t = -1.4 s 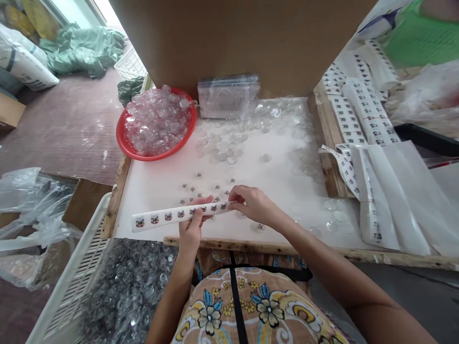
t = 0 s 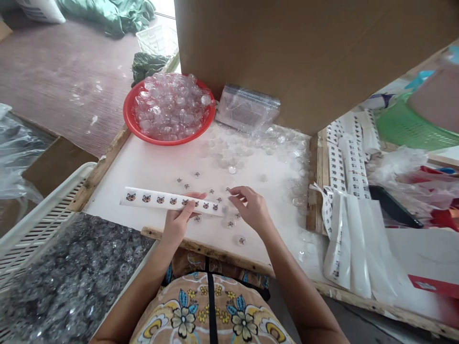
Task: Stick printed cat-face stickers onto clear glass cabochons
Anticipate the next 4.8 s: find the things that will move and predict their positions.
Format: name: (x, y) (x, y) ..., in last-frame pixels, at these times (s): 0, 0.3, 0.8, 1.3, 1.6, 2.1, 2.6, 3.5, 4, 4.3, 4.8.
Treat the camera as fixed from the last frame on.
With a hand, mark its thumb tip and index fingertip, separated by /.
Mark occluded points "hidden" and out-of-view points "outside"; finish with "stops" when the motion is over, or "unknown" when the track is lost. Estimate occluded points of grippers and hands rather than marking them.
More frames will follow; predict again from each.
left hand: (194, 201)/(198, 196) (194, 201)/(199, 194) (192, 200)/(196, 192) (189, 202)/(193, 195) (189, 199)/(192, 192) (189, 200)/(192, 193) (187, 199)/(190, 192) (193, 202)/(198, 194) (185, 197)/(188, 191) (185, 198)/(188, 192) (193, 202)/(194, 189)
right hand: (232, 198)/(229, 195) (216, 203)/(215, 205) (221, 199)/(224, 200) (231, 179)/(233, 180) (225, 186)/(223, 183) (255, 180)/(252, 174) (250, 179)/(250, 177) (207, 204)/(203, 207) (232, 191)/(233, 193) (229, 192)/(226, 194) (213, 197)/(209, 191)

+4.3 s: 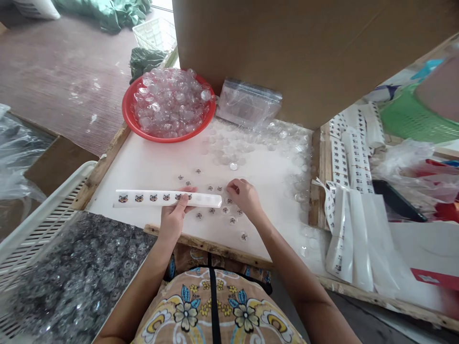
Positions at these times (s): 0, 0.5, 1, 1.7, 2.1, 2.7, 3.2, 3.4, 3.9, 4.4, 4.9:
white strip of cat-face stickers: (168, 199) (177, 200) (180, 198) (180, 200) (185, 199) (199, 200) (201, 197) (200, 195) (201, 199) stops
left hand: (187, 195)/(190, 189) (194, 199)/(195, 186) (189, 194)/(196, 184) (190, 197)/(197, 187) (197, 198)/(201, 184) (196, 198)/(201, 193) (198, 195)/(203, 189) (198, 194)/(202, 190) (196, 197)/(200, 194) (195, 195)/(198, 192) (198, 198)/(201, 196)
right hand: (231, 188)/(228, 190) (215, 194)/(211, 188) (235, 179)/(236, 181) (241, 180)/(237, 176) (204, 202)/(201, 195) (212, 201)/(210, 203) (218, 197)/(214, 200) (223, 194)/(220, 191) (238, 184)/(239, 185) (255, 178)/(257, 179) (247, 185)/(246, 183)

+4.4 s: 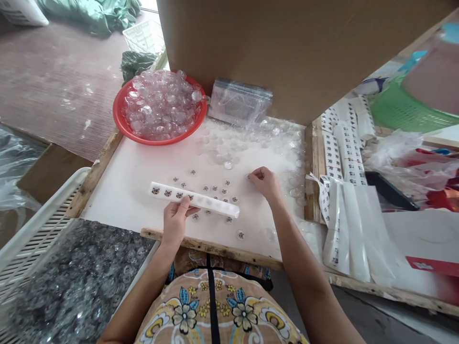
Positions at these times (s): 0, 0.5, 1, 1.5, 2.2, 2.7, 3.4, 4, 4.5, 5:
white strip of cat-face stickers: (194, 200) (197, 202) (192, 202) (196, 203) (196, 203) (197, 202) (199, 202) (196, 200) (203, 204) (200, 202)
left hand: (189, 197)/(193, 194) (192, 199)/(196, 197) (186, 201)/(190, 197) (189, 200)/(194, 196) (190, 200)/(194, 197) (191, 199)/(195, 196) (194, 201)/(198, 198) (191, 199)/(194, 196) (197, 202)/(201, 199) (202, 206)/(203, 201)
right hand: (250, 176)/(252, 177) (242, 184)/(241, 182) (236, 174)/(237, 167) (263, 173)/(262, 171) (251, 165)/(246, 161) (255, 177)/(253, 173) (243, 182)/(235, 175) (259, 175)/(259, 171) (236, 185)/(233, 182) (206, 201)/(202, 200)

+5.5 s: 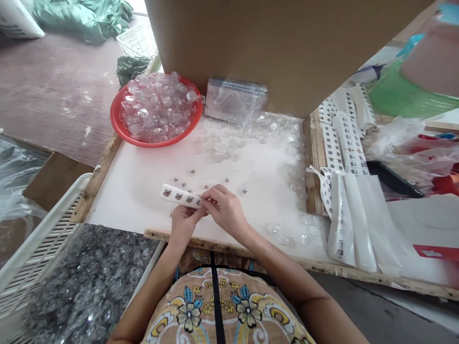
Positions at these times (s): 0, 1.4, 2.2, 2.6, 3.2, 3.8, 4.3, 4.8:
white strip of cat-face stickers: (202, 203) (201, 203) (202, 204) (206, 204) (209, 208) (208, 207) (213, 211) (216, 212)
left hand: (208, 207)/(206, 203) (206, 206)/(203, 201) (207, 206)/(204, 202) (215, 210)/(213, 207) (213, 209)/(211, 206) (211, 208)/(209, 208) (222, 218)/(217, 220) (220, 214)/(216, 213)
right hand: (204, 200)/(201, 201) (258, 173)/(259, 174) (265, 176)/(262, 174) (201, 198)/(198, 195) (239, 181)/(240, 182) (252, 185)/(252, 185) (201, 194)/(200, 191) (215, 183)/(215, 186)

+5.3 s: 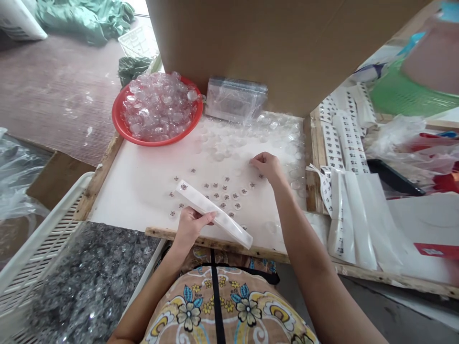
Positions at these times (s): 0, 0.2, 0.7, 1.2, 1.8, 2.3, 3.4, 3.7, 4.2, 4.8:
white strip of cat-face stickers: (214, 214) (215, 213) (222, 212) (219, 216) (213, 212) (213, 212) (191, 203) (141, 200) (94, 211) (96, 209)
bunch of glass cabochons with cat stickers: (216, 195) (216, 195) (216, 195) (216, 195) (216, 195) (216, 195) (216, 195) (187, 196) (144, 197) (144, 197)
left hand: (217, 213)/(214, 213) (217, 213)/(214, 211) (225, 212)/(221, 213) (224, 220)/(218, 223) (214, 211)/(212, 210) (214, 212)/(211, 208) (194, 203)/(192, 202) (147, 201)/(139, 197) (104, 209)/(89, 205) (106, 209)/(94, 204)
right hand: (252, 162)/(255, 162) (251, 163)/(253, 164) (221, 173)/(221, 168) (202, 194)/(195, 196) (239, 170)/(241, 173) (241, 174)/(240, 171) (244, 182)/(245, 167) (185, 206)/(182, 187) (192, 176)/(188, 166) (221, 203)/(217, 191)

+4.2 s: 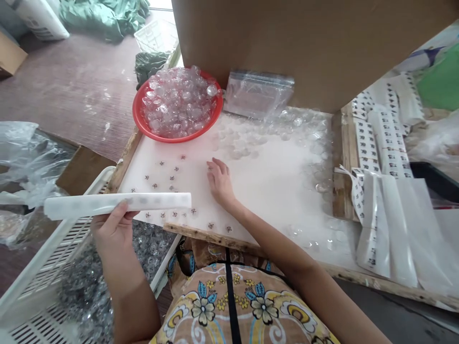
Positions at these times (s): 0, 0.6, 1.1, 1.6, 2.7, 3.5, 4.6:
white strip of cat-face stickers: (120, 204) (122, 202) (136, 197) (162, 192) (201, 192) (204, 195) (202, 196)
bunch of glass cabochons with cat stickers: (167, 191) (167, 191) (178, 193) (176, 185) stops
handful of clear glass cabochons: (240, 143) (240, 143) (240, 143) (241, 149) (251, 168) (251, 169) (252, 173)
left hand: (130, 202)/(116, 198) (131, 202)/(120, 197) (148, 199)/(137, 190) (164, 194)/(153, 187) (199, 189)/(194, 187) (202, 192)/(197, 189) (202, 193)/(196, 190)
right hand: (210, 172)/(206, 162) (241, 202)/(236, 189) (198, 228)/(189, 217) (226, 156)/(229, 138) (254, 169)/(252, 162) (264, 176)/(262, 175) (263, 179)/(256, 173)

